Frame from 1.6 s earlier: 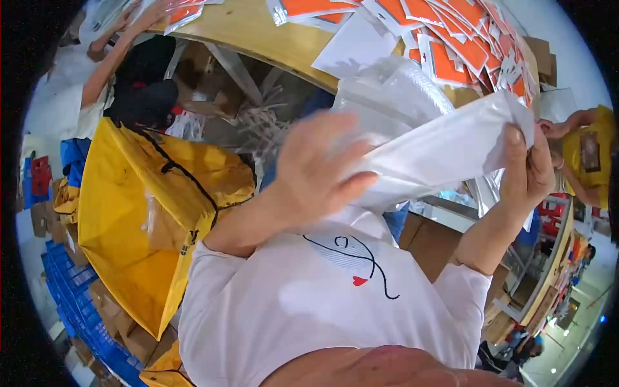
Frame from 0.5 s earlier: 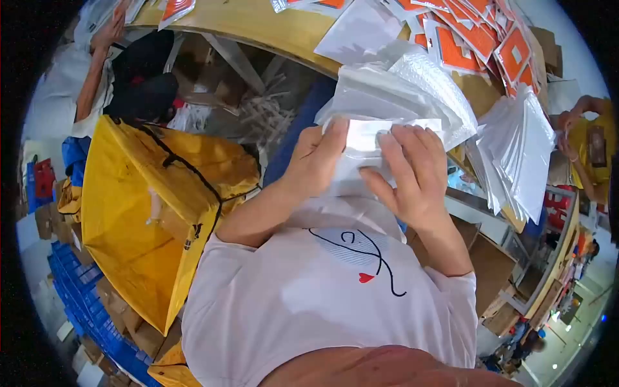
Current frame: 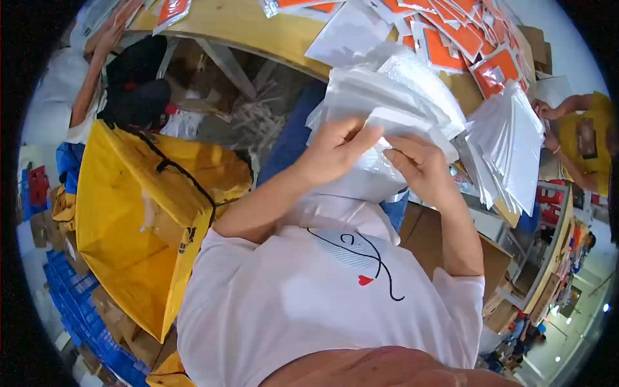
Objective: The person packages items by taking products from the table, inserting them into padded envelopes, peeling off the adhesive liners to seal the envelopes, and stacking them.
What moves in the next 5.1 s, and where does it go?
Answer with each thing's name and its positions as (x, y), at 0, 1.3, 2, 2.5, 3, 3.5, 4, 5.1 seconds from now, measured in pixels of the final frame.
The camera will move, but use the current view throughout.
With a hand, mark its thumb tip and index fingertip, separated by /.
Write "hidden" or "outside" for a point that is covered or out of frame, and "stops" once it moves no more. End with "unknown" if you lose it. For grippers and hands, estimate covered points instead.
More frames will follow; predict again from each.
white padded envelope: (377, 160) (379, 151) (374, 165) (381, 170) (356, 179) (108, 238) hidden hidden
white padded envelope: hidden hidden (389, 118) (389, 118) (389, 118) (389, 118) (363, 140) (376, 119)
stack of white padded envelopes: (392, 89) (392, 89) (392, 89) (392, 89) (392, 89) (392, 89) (373, 113) (383, 88)
white adhesive liner strip: (387, 141) (479, 181) hidden hidden hidden hidden hidden hidden
left hand: (370, 124)/(370, 141) (358, 128)/(361, 121) (335, 146)/(351, 140) (346, 152)/(359, 139) (306, 180)/(322, 162) (84, 232)/(63, 217) (331, 154)/(315, 125) (360, 114)/(366, 95)
right hand: (387, 169)/(383, 159) (485, 198)/(488, 190) (426, 170)/(428, 156) (440, 170)/(442, 156) (395, 191)/(408, 166) (415, 165)/(431, 141) (381, 164)/(390, 139) (511, 60)/(520, 49)

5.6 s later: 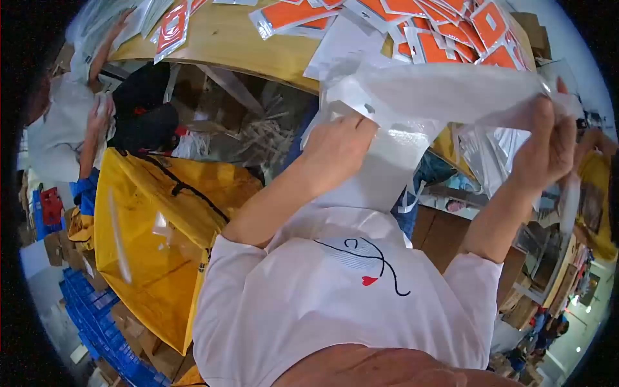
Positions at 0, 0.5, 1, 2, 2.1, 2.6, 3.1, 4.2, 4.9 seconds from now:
white padded envelope: (379, 164) (365, 195) (348, 176) (384, 170) (381, 168) (377, 173) (378, 169) (384, 182) (116, 264)
flat orange product packet with white back: (450, 95) (421, 151) (351, 143) hidden hidden hidden hidden hidden hidden
white adhesive liner strip: hidden hidden hidden (451, 153) (455, 167) (374, 179) (475, 184) hidden hidden
left hand: (358, 138)/(362, 134) (345, 154)/(348, 148) (330, 124)/(350, 127) (348, 152)/(350, 140) (348, 150)/(350, 139) (345, 159)/(348, 146) (341, 156)/(345, 144) (339, 172)/(346, 161) (97, 277)/(82, 274)
right hand: (542, 102)/(550, 89) (480, 120)/(496, 91) (378, 160)/(373, 134) (472, 161)/(470, 154) (484, 190)/(488, 183) (424, 173)/(441, 145) (468, 192)/(478, 182) (442, 166)/(433, 163) (447, 27)/(447, 19)

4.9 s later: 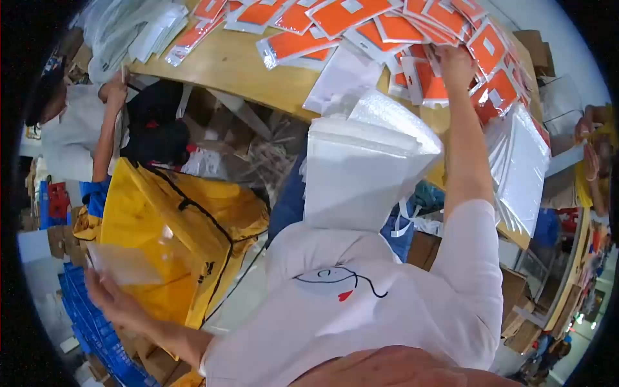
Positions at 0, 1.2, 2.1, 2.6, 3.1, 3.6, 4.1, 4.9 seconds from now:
white padded envelope: (356, 176) (361, 181) (356, 202) (353, 198) (387, 206) (370, 210) (388, 208) (390, 208)
flat orange product packet with white back: hidden (456, 97) (404, 157) hidden hidden hidden hidden hidden
left hand: (103, 273)/(89, 268) (353, 160)/(355, 154) (337, 173)/(328, 141) (311, 160)/(325, 159) (325, 175)/(351, 161) (344, 176)/(350, 174) (357, 182)/(362, 174) (374, 189)/(383, 178)
right hand: (443, 53)/(443, 45) (522, 101)/(534, 89) (442, 135)/(450, 102) (359, 192)/(355, 172) (379, 222)/(380, 203) (368, 210)/(364, 194) (364, 180)/(363, 167) (392, 190)/(391, 180)

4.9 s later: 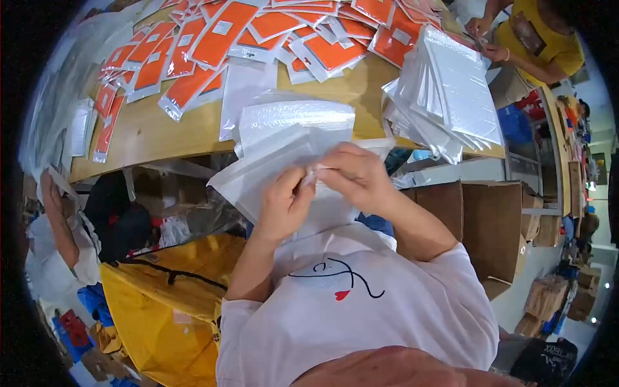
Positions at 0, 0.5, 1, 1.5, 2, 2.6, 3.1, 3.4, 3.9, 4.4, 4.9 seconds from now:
white padded envelope: (329, 198) (318, 188) (319, 189) (327, 203) (330, 197) (153, 300) hidden hidden hidden hidden hidden
white padded envelope: (256, 179) (256, 179) (256, 179) (256, 179) (256, 179) (256, 179) (256, 179) (309, 181) (281, 167) (256, 166) (283, 189)
stack of white padded envelopes: (295, 124) (295, 124) (295, 124) (295, 124) (295, 124) (295, 124) (302, 140) (306, 143) (290, 145) stops
flat orange product packet with white back: hidden hidden hidden hidden hidden hidden hidden hidden hidden outside (327, 84)
white adhesive liner strip: (314, 172) (402, 180) (392, 156) hidden hidden hidden hidden hidden hidden hidden hidden
left hand: (310, 186)/(313, 171) (290, 174)/(292, 162) (288, 180)/(287, 171) (292, 197)/(297, 185) (295, 198)/(300, 183) (108, 348)/(98, 341) (215, 240)/(204, 225) (291, 197)/(277, 180) (284, 188)/(280, 176) (290, 159)/(282, 140) (288, 172)/(288, 164)
right hand: (324, 179)/(317, 171) (423, 191)/(422, 174) (402, 174)/(405, 158) (372, 174)/(366, 158) (381, 167)/(374, 155) (333, 156)/(366, 104) (343, 178)/(360, 141) (336, 201)/(341, 163) (339, 21)/(347, 10) outside (423, 18)/(416, 18)

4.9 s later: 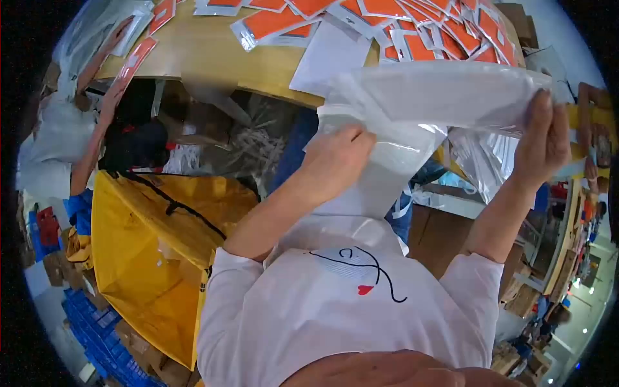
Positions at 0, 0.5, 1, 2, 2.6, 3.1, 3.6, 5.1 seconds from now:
white padded envelope: (377, 169) (376, 220) (345, 191) (361, 182) (360, 192) (370, 188) (372, 189) (368, 192)
flat orange product packet with white back: (450, 95) (430, 169) hidden hidden hidden hidden hidden hidden
white adhesive liner strip: hidden hidden hidden (475, 173) (444, 169) (435, 173) hidden hidden
left hand: (361, 151)/(364, 143) (347, 159)/(343, 140) (319, 147)/(335, 152) (339, 160)/(341, 153) (333, 176)/(341, 160) (334, 173)/(338, 158) (330, 173)/(337, 159) (336, 186)/(335, 177)
right hand: (551, 100)/(543, 93) (467, 145)/(464, 119) (366, 190)/(370, 171) (487, 197)/(491, 190) (392, 182)/(394, 171) (438, 183)/(453, 165) (403, 187)/(409, 156) (417, 172)/(411, 172)

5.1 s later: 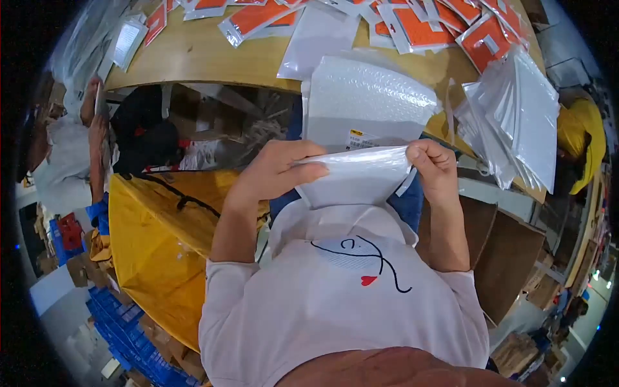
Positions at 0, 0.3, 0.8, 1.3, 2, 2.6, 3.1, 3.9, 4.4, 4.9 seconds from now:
white padded envelope: (353, 174) (277, 176) (144, 246) hidden hidden hidden hidden hidden hidden hidden
white padded envelope with label: (366, 111) (366, 111) (366, 111) (354, 131) (253, 171) (362, 140) (369, 169) (356, 171) (367, 164) (360, 171)
flat orange product packet with white back: hidden hidden hidden (490, 59) (510, 98) (492, 107) (436, 87) (359, 140) hidden hidden
white adhesive liner strip: hidden hidden hidden hidden hidden hidden hidden hidden (376, 124) (361, 125)
left hand: (319, 170)/(320, 160) (207, 218)/(207, 195) (185, 219)/(186, 207) (327, 115)/(315, 107) (266, 232)/(252, 239) (358, 92)/(359, 84) (355, 148)/(359, 135) (336, 130)/(352, 149) (334, 141)/(337, 155) (352, 150)/(353, 144)
right hand: (412, 151)/(405, 151) (436, 57)/(424, 62) (418, 19)/(416, 8) (575, 106)/(589, 96) (571, 159)/(581, 151) (560, 156)/(576, 150) (518, 77)/(525, 51) (391, 161)/(380, 146) (364, 171)/(364, 149) (380, 133)/(376, 119)

